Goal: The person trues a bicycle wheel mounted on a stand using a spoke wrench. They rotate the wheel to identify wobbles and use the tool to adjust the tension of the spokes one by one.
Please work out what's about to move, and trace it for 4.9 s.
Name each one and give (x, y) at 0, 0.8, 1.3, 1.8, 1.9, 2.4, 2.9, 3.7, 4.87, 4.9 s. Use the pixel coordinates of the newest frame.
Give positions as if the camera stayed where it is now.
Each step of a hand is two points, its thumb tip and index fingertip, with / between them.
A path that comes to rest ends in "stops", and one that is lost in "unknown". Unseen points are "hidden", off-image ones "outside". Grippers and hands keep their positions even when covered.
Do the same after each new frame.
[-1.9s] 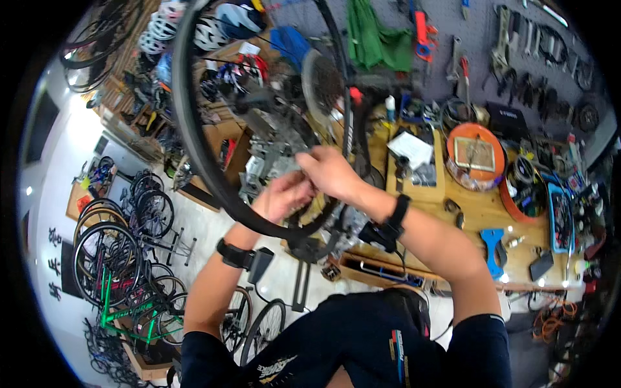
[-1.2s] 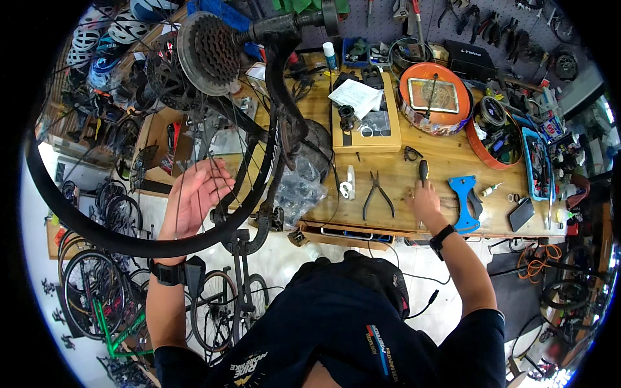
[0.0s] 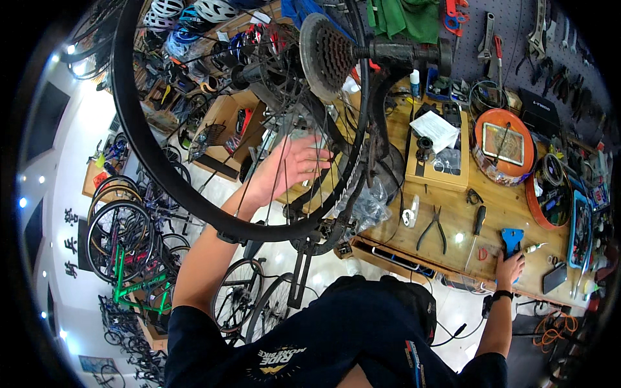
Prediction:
black bicycle wheel: (286, 70) (291, 65) (292, 64) (295, 64) (293, 64) (294, 66) (301, 65) (299, 62) (305, 61) (306, 62)
left hand: (283, 130)/(321, 138) (298, 137)/(319, 143) (307, 140)/(326, 144) (306, 143)/(316, 134) (312, 148)/(327, 145) (307, 154)/(320, 150) (291, 149)/(310, 148) (289, 133)/(307, 138) (309, 132)/(320, 134) (310, 131)/(320, 131)
right hand: (503, 254)/(524, 252) (506, 254)/(527, 245) (506, 253)/(525, 245) (505, 253)/(525, 245) (505, 253)/(525, 244) (460, 221)/(470, 206) (328, 137)/(342, 146) (319, 136)/(331, 153) (333, 132)/(344, 138) (331, 132)/(343, 140)

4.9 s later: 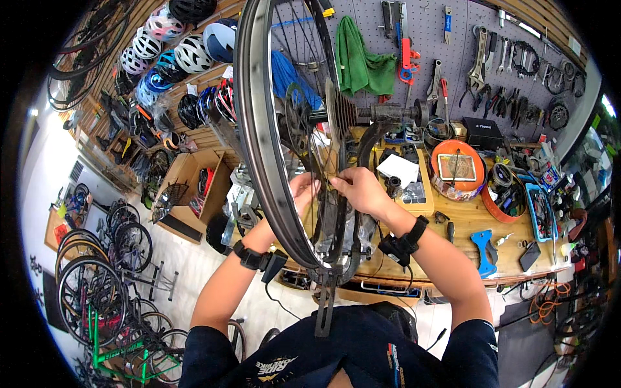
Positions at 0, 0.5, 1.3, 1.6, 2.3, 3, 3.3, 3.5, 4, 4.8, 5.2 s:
black bicycle wheel: (309, 118) (311, 119) (309, 118) (307, 120) (309, 119) (305, 119) (302, 124) (311, 130) (331, 128) (329, 133) (329, 133)
left hand: (315, 179)/(319, 180) (306, 170)/(314, 175) (327, 184)/(327, 175) (315, 176)/(326, 193) (327, 184)/(332, 194) (322, 183)/(323, 185) (308, 173)/(321, 177) (331, 190)/(334, 179) (324, 180)/(333, 191) (314, 259)/(313, 249) (314, 256)/(314, 247)
right hand: (334, 179)/(341, 186) (328, 179)/(332, 192) (328, 182)/(335, 197) (336, 164)/(345, 176) (336, 161)/(338, 182) (329, 184)/(333, 194) (329, 185)/(336, 179) (329, 181)/(335, 186) (340, 168)/(338, 190) (367, 269)/(378, 268) (328, 281)/(350, 283)

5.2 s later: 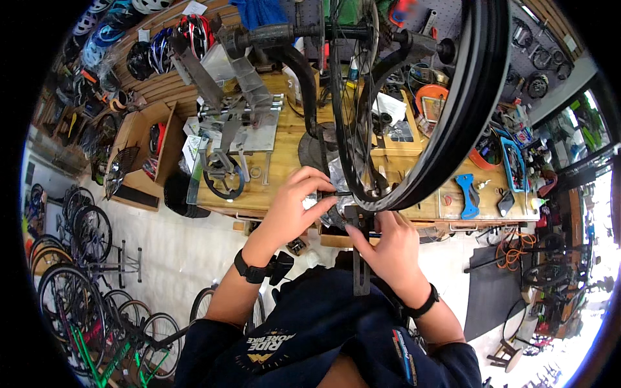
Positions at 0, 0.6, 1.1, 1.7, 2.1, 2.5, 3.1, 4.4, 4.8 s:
left hand: (332, 202)/(330, 190) (328, 212)/(321, 189) (369, 272)/(367, 270) (371, 269)/(368, 269) (365, 266)/(357, 272) (367, 263)/(363, 269) (369, 254)/(368, 259) stops
right hand: (354, 230)/(378, 228) (366, 232)/(370, 221) (373, 235)/(357, 219) (359, 236)/(370, 225) (354, 243)/(356, 228) (360, 234)/(359, 221) (370, 232)/(370, 212) (364, 234)/(375, 227) (358, 228)/(378, 223)

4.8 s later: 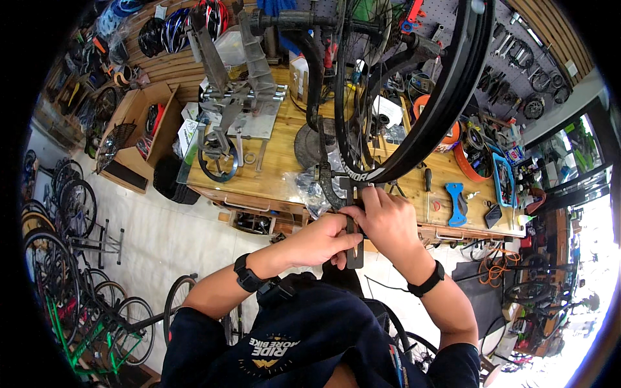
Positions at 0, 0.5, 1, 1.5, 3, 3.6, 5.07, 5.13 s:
black bicycle wheel: (378, 41) (378, 41) (378, 41) (381, 39) (368, 37) (362, 35) stops
slotted metal truing gauge slider: (354, 229) (355, 231) (354, 232) (354, 227) (354, 230) (355, 230) (365, 238) (365, 235)
left hand: (360, 235)/(354, 244) (364, 239)/(361, 239) (361, 243)/(357, 240) (360, 242)/(357, 242) (363, 243)/(358, 244) (365, 243)/(360, 244) (369, 245)/(366, 246) (372, 246)/(368, 247)
right hand: (350, 208)/(370, 205) (348, 197)/(366, 209) (348, 199)/(364, 211) (434, 47)/(439, 84) (430, 70)/(431, 87) (398, 223)/(404, 231) (535, 66)/(508, 49) (553, 34)/(512, 15)

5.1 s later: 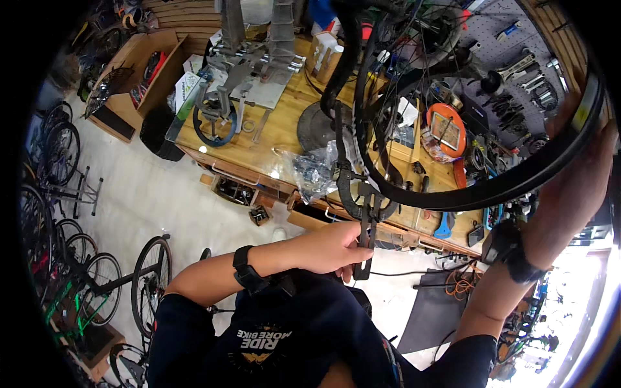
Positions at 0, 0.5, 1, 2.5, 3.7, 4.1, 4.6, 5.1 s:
black bicycle wheel: (427, 34) (421, 35) (422, 43) (321, 13) (327, 4) (333, 6) (320, 4) (317, 4)
blue spoke tension meter: (444, 223) (444, 223) (444, 223) (447, 210) (424, 133) (424, 141) (429, 134) (427, 133)
left hand: (371, 252)/(365, 251) (366, 235)/(353, 236) (363, 185)/(373, 152) (379, 157)/(361, 138) (366, 163)/(356, 147) (366, 164)/(362, 143) (357, 161)/(352, 146) (359, 161)/(354, 146)

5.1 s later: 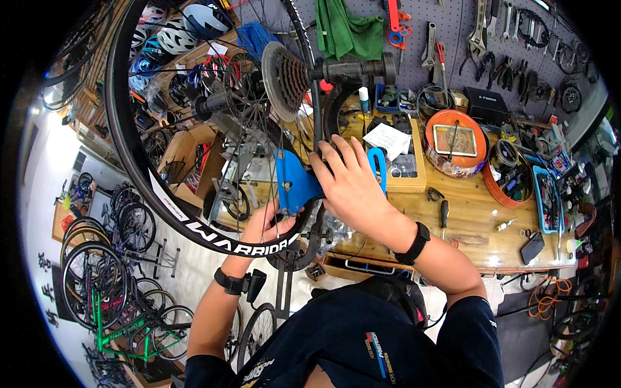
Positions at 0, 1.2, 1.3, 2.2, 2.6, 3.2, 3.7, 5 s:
blue spoke tension meter: (320, 178) (317, 164) (317, 164) (316, 165) (341, 170) (480, 234) (472, 230) (473, 230)
left hand: (295, 219)/(297, 206) (298, 223)/(280, 180) (299, 223)/(280, 180) (294, 221)/(279, 182) (291, 217)/(280, 184) (291, 218)/(289, 191) stops
right hand: (331, 184)/(319, 155) (329, 174)/(313, 154) (330, 174)/(313, 154) (323, 165)/(307, 142) (350, 176)/(347, 166) (475, 233)/(490, 227) (467, 227)/(480, 217) (464, 252)/(470, 245)

